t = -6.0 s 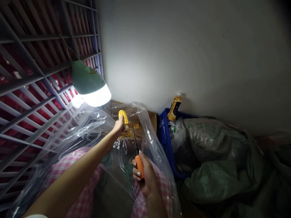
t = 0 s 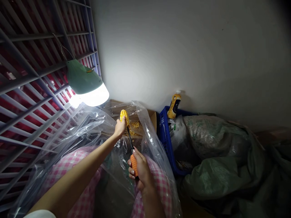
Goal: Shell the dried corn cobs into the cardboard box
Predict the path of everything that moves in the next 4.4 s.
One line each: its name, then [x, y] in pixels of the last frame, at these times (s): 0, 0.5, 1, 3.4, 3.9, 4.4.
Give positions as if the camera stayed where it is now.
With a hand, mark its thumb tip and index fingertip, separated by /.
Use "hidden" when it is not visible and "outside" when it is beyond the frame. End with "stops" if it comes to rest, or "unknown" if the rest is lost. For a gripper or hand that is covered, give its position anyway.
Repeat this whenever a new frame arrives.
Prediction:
right hand: [134, 150]/[130, 148] [136, 149]/[131, 151] [135, 151]/[136, 145] [129, 147]/[129, 144] stops

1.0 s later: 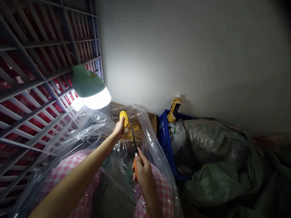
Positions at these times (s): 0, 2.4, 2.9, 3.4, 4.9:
yellow dried corn cob: [124, 120] hidden hidden [123, 126] [127, 126]
orange-handled screwdriver: [136, 154] [128, 155] [130, 154] [129, 154] [130, 151]
right hand: [136, 154]/[137, 148] [130, 151]/[130, 147] [131, 152]/[132, 146] [130, 150]/[130, 146] [134, 148]/[130, 158]

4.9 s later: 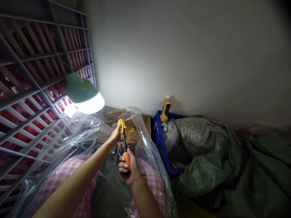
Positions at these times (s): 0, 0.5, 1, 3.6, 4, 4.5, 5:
yellow dried corn cob: [121, 128] [121, 128] [121, 129] hidden [114, 145] stops
orange-handled screwdriver: [126, 152] [133, 151] [132, 146] [120, 152] [119, 152] [116, 148] [114, 146]
right hand: [129, 149]/[126, 158] [134, 146]/[131, 149] [132, 148]/[132, 142] [120, 156]/[119, 151] [119, 156]/[118, 152] [115, 155]/[114, 153] [112, 154]/[111, 152]

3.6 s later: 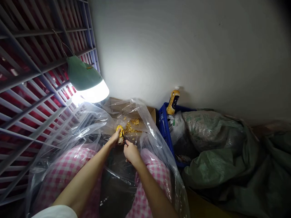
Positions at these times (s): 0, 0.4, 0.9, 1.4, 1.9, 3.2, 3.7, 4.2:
yellow dried corn cob: hidden [119, 134] [118, 134] [118, 135] [117, 135] [117, 137] [120, 133] [126, 120]
orange-handled screwdriver: [125, 142] [124, 141] [121, 138] [119, 136] [119, 134] hidden [125, 135] [142, 129]
right hand: [125, 145]/[124, 141] [124, 145]/[123, 142] [121, 144]/[119, 142] [118, 142]/[116, 141] [117, 142]/[115, 141] unknown

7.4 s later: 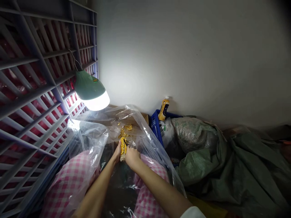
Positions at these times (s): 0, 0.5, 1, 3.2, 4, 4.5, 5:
yellow dried corn cob: [123, 149] [123, 149] hidden [119, 133] [117, 133] [117, 133] [117, 129]
orange-handled screwdriver: [126, 147] [127, 144] [137, 137] [130, 161] [128, 159] [128, 156] [177, 164]
right hand: [127, 152]/[126, 150] [127, 149]/[126, 148] [136, 134]/[134, 132] [131, 162]/[129, 154] [130, 160]/[128, 153] [129, 160]/[128, 153] [172, 150]/[168, 147]

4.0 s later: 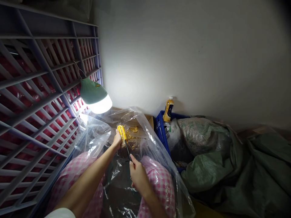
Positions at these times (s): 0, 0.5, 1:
orange-handled screwdriver: [131, 160] [131, 157] [181, 167]
left hand: [118, 130]/[124, 132] [118, 131]/[123, 133] [118, 125]/[125, 126]
right hand: [132, 162]/[131, 154] [132, 162]/[131, 154] [174, 152]/[171, 148]

